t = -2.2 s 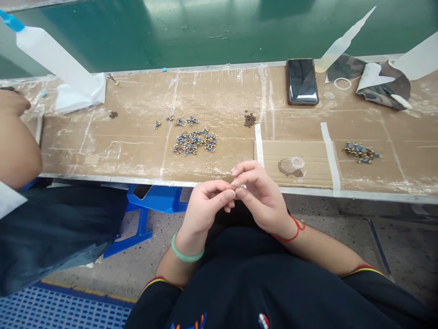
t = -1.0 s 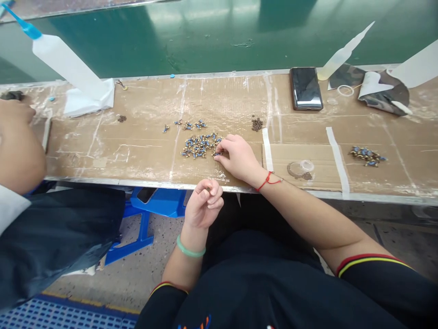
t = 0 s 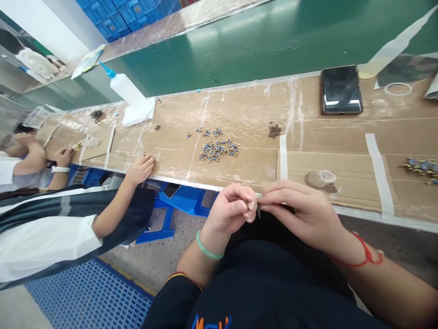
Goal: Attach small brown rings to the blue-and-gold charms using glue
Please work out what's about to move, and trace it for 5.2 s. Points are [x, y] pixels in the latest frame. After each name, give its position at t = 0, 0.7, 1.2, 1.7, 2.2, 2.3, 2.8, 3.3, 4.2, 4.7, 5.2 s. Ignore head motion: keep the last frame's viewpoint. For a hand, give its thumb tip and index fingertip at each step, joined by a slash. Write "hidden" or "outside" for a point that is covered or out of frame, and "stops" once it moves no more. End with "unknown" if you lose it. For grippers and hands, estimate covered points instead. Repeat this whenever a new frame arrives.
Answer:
blue-and-gold charm: [259, 207] [313, 202] [375, 182] [337, 177] [337, 180] [334, 180] [343, 188] [344, 187] [347, 186] [369, 191] [344, 185]
small brown ring: hidden hidden hidden [293, 186] [294, 186] [294, 187] [295, 193] [293, 190] [292, 189] [293, 189] [295, 176]
left hand: [252, 206]/[243, 206] [328, 217]/[288, 213] [305, 195]/[304, 197] [297, 187]/[296, 186] [298, 186]/[295, 186] [298, 188]/[294, 186] [297, 194]/[288, 196] [295, 190]/[287, 195] [299, 188]/[283, 194] [297, 189]/[286, 193] [300, 175]/[290, 181]
right hand: [260, 203]/[258, 211] [307, 203]/[296, 201] [365, 179]/[346, 179] [331, 176]/[322, 178] [334, 178]/[324, 179] [332, 179]/[323, 179] [337, 189]/[334, 187] unknown

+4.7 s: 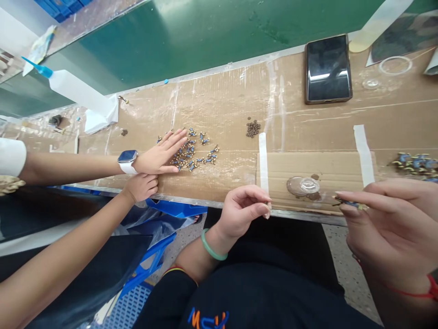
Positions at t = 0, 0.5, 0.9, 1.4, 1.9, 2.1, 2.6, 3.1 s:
blue-and-gold charm: [350, 204] [322, 206] [293, 208] [296, 212] [296, 212] [297, 210] [301, 215] [305, 219]
small brown ring: [269, 205] [267, 199] [274, 207] [278, 212] [278, 210] [281, 210] [284, 211] [285, 213]
left hand: [272, 210]/[263, 206] [271, 202]/[263, 201] [279, 216]/[271, 211] [281, 219]/[271, 211] [285, 218]/[273, 212] [283, 216]/[279, 211] [273, 220]/[284, 213] [281, 228]/[288, 220]

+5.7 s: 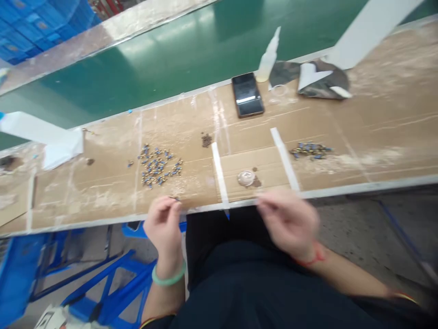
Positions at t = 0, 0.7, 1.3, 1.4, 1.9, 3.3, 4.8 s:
blue-and-gold charm: [174, 198] [219, 195] [278, 191] [281, 186] [291, 182] [284, 197] [365, 199]
left hand: [179, 201]/[178, 205] [235, 203]/[236, 213] [198, 145]/[203, 151] [191, 137]/[196, 138] [200, 136]/[203, 141] [291, 238]/[282, 248] [227, 210]/[231, 213]
right hand: [241, 215]/[235, 204] [242, 210]/[223, 198] [269, 193]/[267, 189] [274, 188]/[271, 185] [285, 182]/[281, 178] [281, 199]/[275, 197] [374, 204]/[335, 185]

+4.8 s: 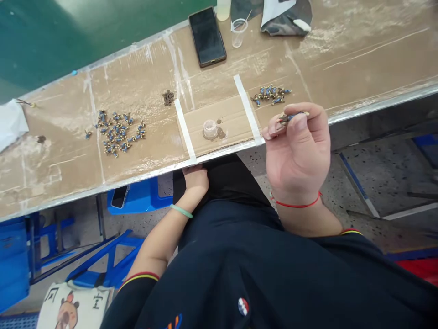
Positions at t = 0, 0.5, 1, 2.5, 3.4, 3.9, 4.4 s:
blue-and-gold charm: [292, 117] [229, 147] [223, 124] [210, 106] [224, 112] [215, 130] [218, 128]
small brown ring: hidden hidden hidden [182, 147] [158, 146] [162, 151] [164, 152]
left hand: [203, 175]/[208, 177] [232, 177]/[236, 177] [242, 181]/[231, 183] [177, 143]/[185, 157] [164, 145]/[161, 155] [167, 151]/[163, 156] [169, 151]/[165, 156]
right hand: [294, 114]/[274, 114] [224, 149]/[221, 146] [219, 128]/[212, 128] [210, 108]/[204, 109] [217, 116]/[216, 116] [214, 131]/[207, 132] [218, 128]/[211, 129]

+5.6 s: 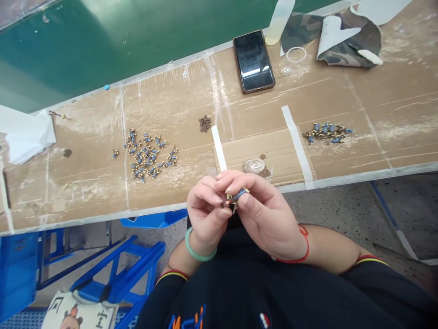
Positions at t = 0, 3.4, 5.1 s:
blue-and-gold charm: [236, 196] [303, 203] hidden
small brown ring: [226, 203] [264, 200] hidden
left hand: [235, 207]/[216, 210] [256, 210]/[260, 192] [206, 187]/[210, 167]
right hand: [234, 199]/[228, 201] [308, 205]/[276, 208] [313, 142]/[313, 129]

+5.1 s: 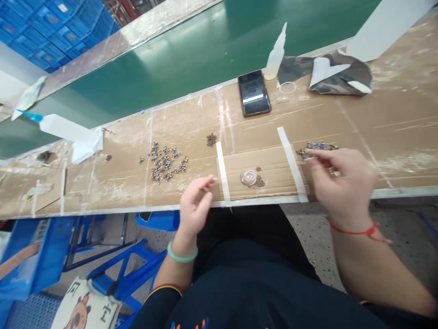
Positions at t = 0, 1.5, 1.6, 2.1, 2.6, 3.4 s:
blue-and-gold charm: hidden [235, 206] [233, 212] [248, 206] [282, 184] [289, 181]
small brown ring: hidden hidden hidden hidden [206, 143] [269, 210]
left hand: [206, 190]/[210, 175] [233, 213]/[232, 209] [235, 212]/[233, 215] [240, 194]/[240, 207] [202, 146]/[207, 147] [271, 208]/[262, 212]
right hand: [310, 159]/[309, 148] [241, 207]/[224, 205] [237, 209]/[216, 204] [244, 206]/[241, 205] [275, 185]/[273, 182] [282, 182]/[280, 176]

